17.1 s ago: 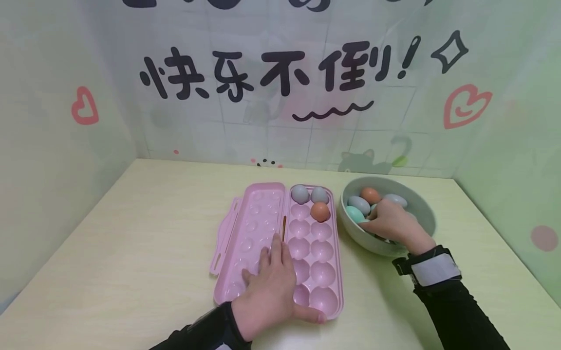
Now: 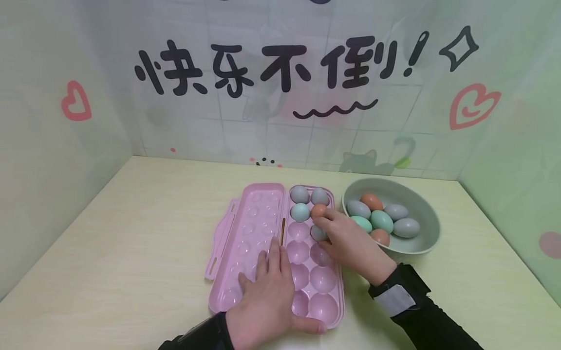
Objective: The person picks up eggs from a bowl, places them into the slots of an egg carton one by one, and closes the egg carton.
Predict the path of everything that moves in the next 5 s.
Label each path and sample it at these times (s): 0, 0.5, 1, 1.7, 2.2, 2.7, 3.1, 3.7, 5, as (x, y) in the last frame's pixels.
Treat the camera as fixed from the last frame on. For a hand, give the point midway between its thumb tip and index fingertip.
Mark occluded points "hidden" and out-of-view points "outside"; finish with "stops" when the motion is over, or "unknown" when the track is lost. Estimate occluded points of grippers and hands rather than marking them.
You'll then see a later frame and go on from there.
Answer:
right hand: (315, 234) (316, 235) (314, 233) (324, 222) (382, 201) (372, 235) (367, 234) (367, 237) (380, 233)

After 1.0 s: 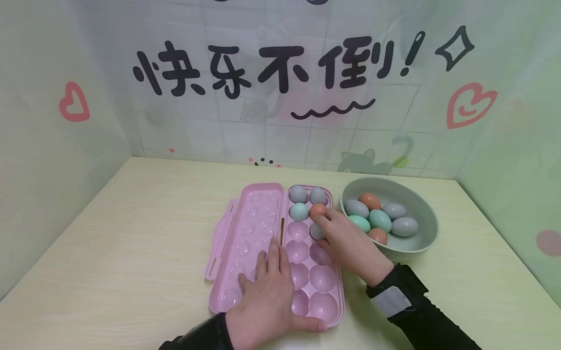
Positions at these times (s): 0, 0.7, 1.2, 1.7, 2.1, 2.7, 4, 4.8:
right hand: (312, 232) (322, 221) (379, 200) (370, 234) (365, 233) (365, 236) (378, 232) (381, 231)

